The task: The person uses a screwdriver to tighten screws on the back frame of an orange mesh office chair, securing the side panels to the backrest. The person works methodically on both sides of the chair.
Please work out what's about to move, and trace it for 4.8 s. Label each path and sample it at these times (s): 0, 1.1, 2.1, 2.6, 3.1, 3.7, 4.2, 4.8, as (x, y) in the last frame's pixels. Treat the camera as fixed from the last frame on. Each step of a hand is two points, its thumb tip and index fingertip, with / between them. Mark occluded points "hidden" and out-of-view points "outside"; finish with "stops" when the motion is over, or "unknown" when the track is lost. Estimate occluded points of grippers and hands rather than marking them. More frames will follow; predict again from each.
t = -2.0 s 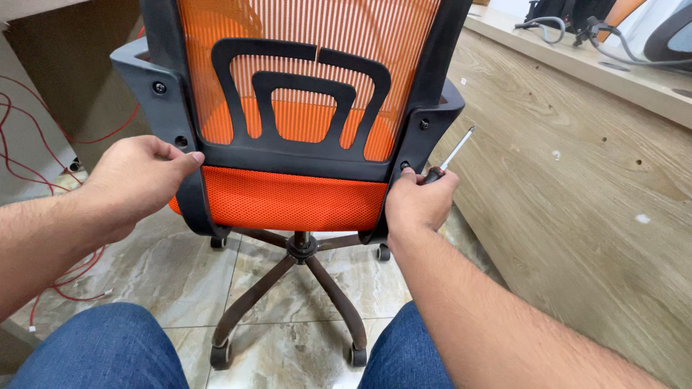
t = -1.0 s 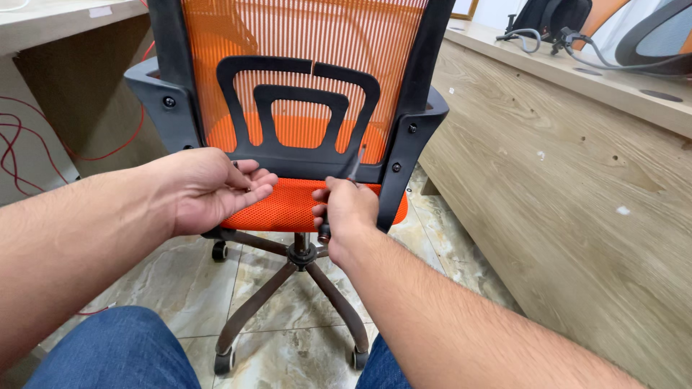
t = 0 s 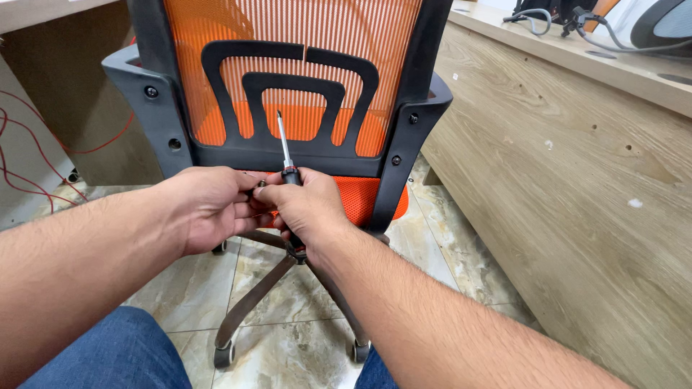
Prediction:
black and red screwdriver: (290, 175) (295, 197) (381, 184) (352, 183) (298, 158) (249, 157) (251, 161) (253, 161)
orange mesh office chair: (287, 160) (287, 160) (280, 158) (298, 154) (300, 152) (312, 150) stops
small dark screws: (259, 186) hidden hidden hidden hidden hidden (140, 161) (166, 176)
left hand: (257, 176)/(273, 183) (270, 207)/(260, 217) (150, 170)/(142, 171) (202, 168)/(180, 171) (224, 177)/(207, 197) (194, 120)/(170, 133) (135, 134)/(155, 149) (160, 155)/(181, 167)
right hand: (258, 191)/(267, 189) (258, 222)/(274, 208) (364, 196)/(371, 201) (341, 202)/(342, 200) (283, 167)/(281, 169) (246, 178)/(255, 163) stops

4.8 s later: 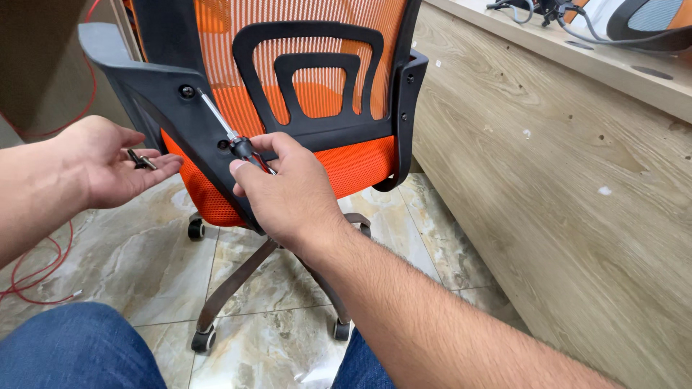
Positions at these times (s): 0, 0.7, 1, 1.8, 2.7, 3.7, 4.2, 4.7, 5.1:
black and red screwdriver: (241, 147) (269, 141) (256, 146) (239, 151) (258, 167) (266, 159) (264, 147) (260, 146) (265, 141)
left hand: (134, 138)/(157, 151) (124, 72)/(211, 68) (114, 83)/(193, 118) (180, 106)/(137, 42) (203, 119)/(159, 72) (207, 122)/(181, 83) (206, 122)/(180, 73) (207, 121)/(183, 75) (206, 120)/(187, 76)
right hand: (235, 166)/(245, 154) (265, 162)/(271, 144) (255, 170)/(259, 155) (235, 172)/(249, 160) (259, 190)/(271, 174) (276, 188)/(277, 165) (259, 166)/(259, 154) (256, 163)/(279, 169) (272, 98)/(250, 119)

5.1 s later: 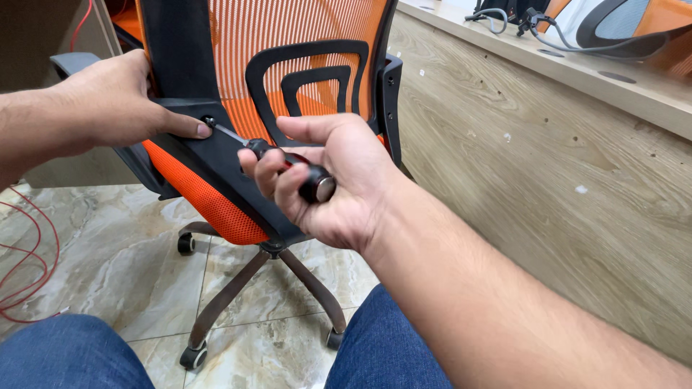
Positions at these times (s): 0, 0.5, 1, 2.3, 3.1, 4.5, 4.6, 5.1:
black and red screwdriver: (266, 153) (243, 157) (263, 165) (251, 158) (252, 161) (273, 162) (276, 161) (260, 159)
right hand: (272, 111)/(251, 133) (251, 176)/(263, 167) (264, 146)/(259, 155) (239, 174)/(245, 157) (247, 180)/(254, 165) (268, 175)/(287, 162) (273, 164)/(285, 161) (259, 189)/(264, 160)

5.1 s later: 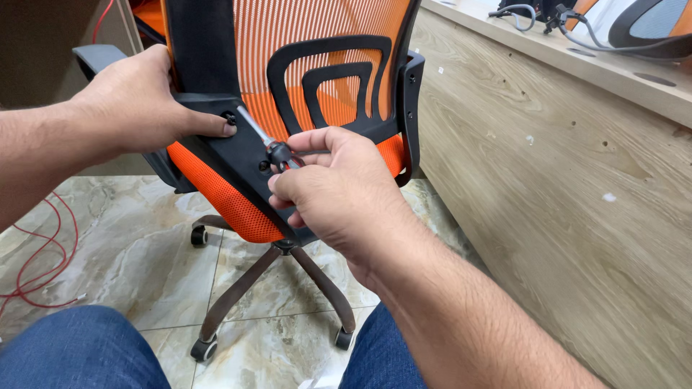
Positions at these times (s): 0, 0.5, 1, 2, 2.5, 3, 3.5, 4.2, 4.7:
left hand: (225, 135)/(186, 84) (226, 135)/(181, 79) (225, 137)/(182, 81) (224, 134)/(179, 78) (225, 134)/(177, 77) (224, 133)/(173, 79) (226, 133)/(174, 75) (224, 133)/(180, 76) (219, 131)/(183, 88)
right hand: (277, 183)/(281, 153) (276, 187)/(284, 162) (288, 183)/(287, 159) (283, 133)/(262, 148) (278, 171)/(291, 165) (267, 173)/(277, 167) (288, 146)/(270, 158) (292, 140)/(280, 153) (272, 156)/(294, 170)

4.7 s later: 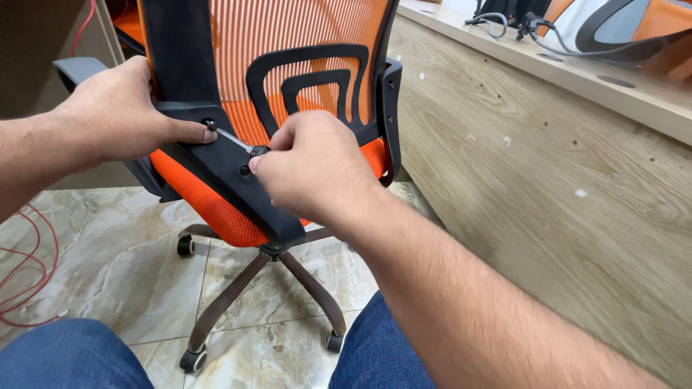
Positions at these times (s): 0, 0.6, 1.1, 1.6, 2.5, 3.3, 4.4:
black and red screwdriver: (257, 152) (251, 163) (257, 183) (258, 168) (253, 167) (248, 164) (259, 182)
left hand: (205, 142)/(169, 101) (209, 144)/(160, 98) (211, 143)/(155, 94) stops
right hand: (257, 164)/(279, 176) (252, 179)/(261, 151) (227, 163)/(223, 181) (244, 143)/(235, 158) (262, 191)/(259, 154) (246, 175)/(250, 187) (229, 168)/(223, 156)

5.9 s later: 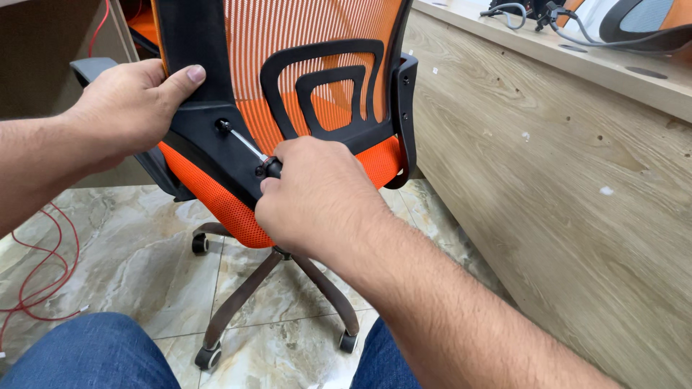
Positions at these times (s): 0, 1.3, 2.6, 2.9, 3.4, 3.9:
black and red screwdriver: (271, 165) (270, 150) (295, 145) (294, 136) (276, 137) (292, 142)
left hand: (199, 72)/(193, 98) (201, 75)/(182, 92) (224, 118)/(190, 95) stops
right hand: (272, 184)/(290, 183) (264, 164)/(262, 162) (289, 142)/(295, 155) (322, 90)/(284, 137) (282, 140)/(298, 141) (283, 120)/(272, 139)

